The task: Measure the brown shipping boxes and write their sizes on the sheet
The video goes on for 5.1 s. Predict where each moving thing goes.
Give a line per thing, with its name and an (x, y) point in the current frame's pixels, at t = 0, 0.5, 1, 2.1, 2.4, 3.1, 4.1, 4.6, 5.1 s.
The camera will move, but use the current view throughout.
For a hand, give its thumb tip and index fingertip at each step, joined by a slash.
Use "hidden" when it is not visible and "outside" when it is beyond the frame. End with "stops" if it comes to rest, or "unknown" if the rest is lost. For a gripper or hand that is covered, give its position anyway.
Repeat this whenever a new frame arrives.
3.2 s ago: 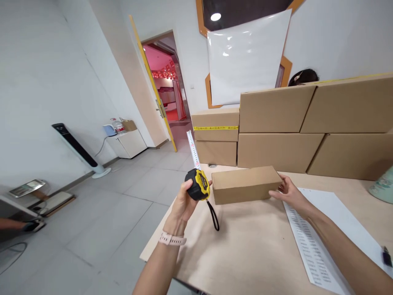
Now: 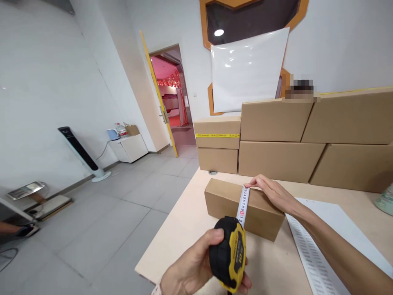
yellow and black tape measure: (228, 252) (227, 253) (228, 255) (219, 283) (222, 272) (221, 247) stops
black and clear pen: (391, 287) (391, 287) (391, 287) (391, 287) (391, 287) outside outside outside outside
left hand: (221, 230)/(244, 246) (221, 232)/(238, 236) (222, 234)/(237, 234) outside/(236, 251) (207, 290)/(235, 257) outside outside outside outside
right hand: (256, 178)/(251, 187) (256, 178)/(251, 188) (256, 178)/(250, 188) (302, 277)/(301, 266) (279, 280)/(271, 269) outside/(388, 279) (340, 276)/(351, 290) (339, 279)/(350, 291) (341, 288)/outside

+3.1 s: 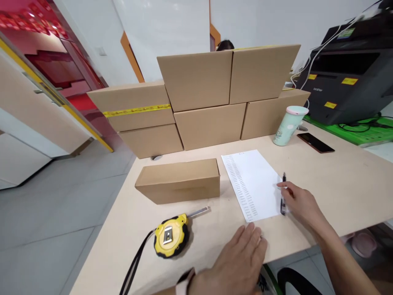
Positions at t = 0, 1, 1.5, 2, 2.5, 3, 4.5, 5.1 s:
black and clear pen: (283, 193) (284, 213) (287, 218) (287, 211) stops
left hand: outside/(262, 241) (263, 255)/(264, 234) stops
right hand: (282, 190)/(278, 188) (256, 204)/(262, 208) (257, 205)/(262, 208) (258, 209)/(267, 217) stops

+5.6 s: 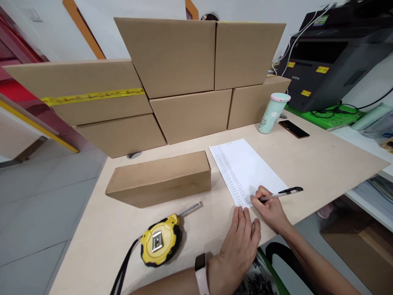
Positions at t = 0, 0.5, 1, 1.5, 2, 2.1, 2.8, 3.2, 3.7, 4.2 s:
small brown shipping box: (160, 179) (160, 179) (160, 179) (160, 179) (160, 179) (160, 179) (160, 179) (160, 179) (159, 184) (185, 218)
yellow and black tape measure: (161, 241) (161, 241) (161, 241) (161, 241) (161, 241) (161, 241) (163, 239) (165, 232) (124, 265) outside
black and clear pen: (279, 194) (280, 194) (280, 194) (280, 194) (284, 198) (279, 189) (270, 184) stops
left hand: (257, 239)/(257, 220) (256, 241)/(257, 220) (257, 239)/(257, 220) (256, 241)/(257, 220) (254, 240)/(257, 220) (253, 240)/(258, 220) (166, 260)/(156, 253) (168, 259)/(166, 216) unknown
right hand: (252, 196)/(261, 203) (253, 195)/(261, 202) (253, 196)/(261, 202) (253, 195)/(261, 202) (266, 178)/(262, 177) (268, 174)/(262, 171) (284, 166)/(281, 157) (282, 165)/(279, 155) (155, 203)/(146, 167) (192, 263)/(175, 274)

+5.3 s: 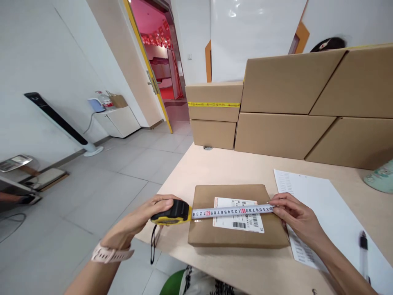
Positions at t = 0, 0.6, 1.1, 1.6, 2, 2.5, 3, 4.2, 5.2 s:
yellow and black tape measure: (171, 213) (175, 211) (173, 212) (173, 211) (173, 211) (173, 212) (173, 212) outside (214, 250)
left hand: (174, 204)/(182, 207) (173, 197)/(176, 206) (173, 197)/(175, 209) (173, 197)/(175, 209) (173, 197)/(176, 208) (173, 197)/(176, 207) (173, 197)/(176, 208) outside/(227, 274) (211, 233)/(226, 223)

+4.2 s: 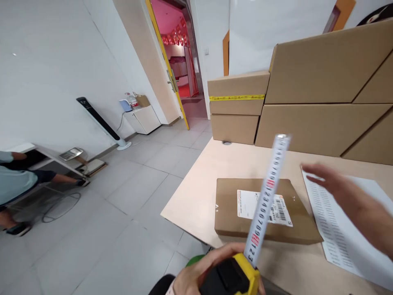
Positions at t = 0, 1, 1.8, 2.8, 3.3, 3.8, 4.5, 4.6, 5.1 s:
yellow and black tape measure: (230, 279) (240, 232) (238, 238) (238, 241) (239, 241) (238, 242) (238, 242) (238, 241) (205, 196)
left hand: outside/(254, 255) (240, 216)/(252, 211) (238, 224)/(251, 214) (240, 227)/(252, 214) (240, 227)/(252, 214) (240, 228)/(251, 214) (238, 227)/(252, 214) (234, 224)/(250, 214) (203, 194)/(205, 177)

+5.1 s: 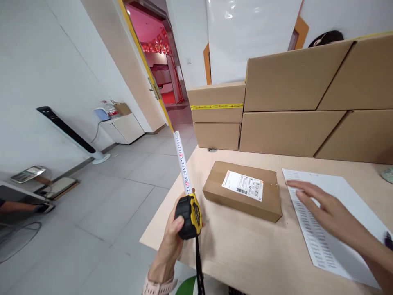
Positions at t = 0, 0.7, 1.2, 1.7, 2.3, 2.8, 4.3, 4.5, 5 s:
small brown shipping box: (242, 189) (245, 189) (241, 168) (240, 172) stops
yellow and black tape measure: (189, 216) (186, 198) (197, 187) (235, 253) (236, 259) stops
left hand: (185, 216)/(189, 193) (178, 192)/(192, 181) (192, 179)/(203, 168) (218, 238)/(246, 227) (222, 260)/(246, 233) (220, 251)/(247, 236) (237, 276)/(249, 236) (233, 265)/(247, 235) (233, 264)/(248, 237)
right hand: (297, 191)/(285, 183) (287, 210)/(285, 197) (276, 160)/(277, 167) (277, 170)/(269, 156) (246, 145)/(238, 155) stops

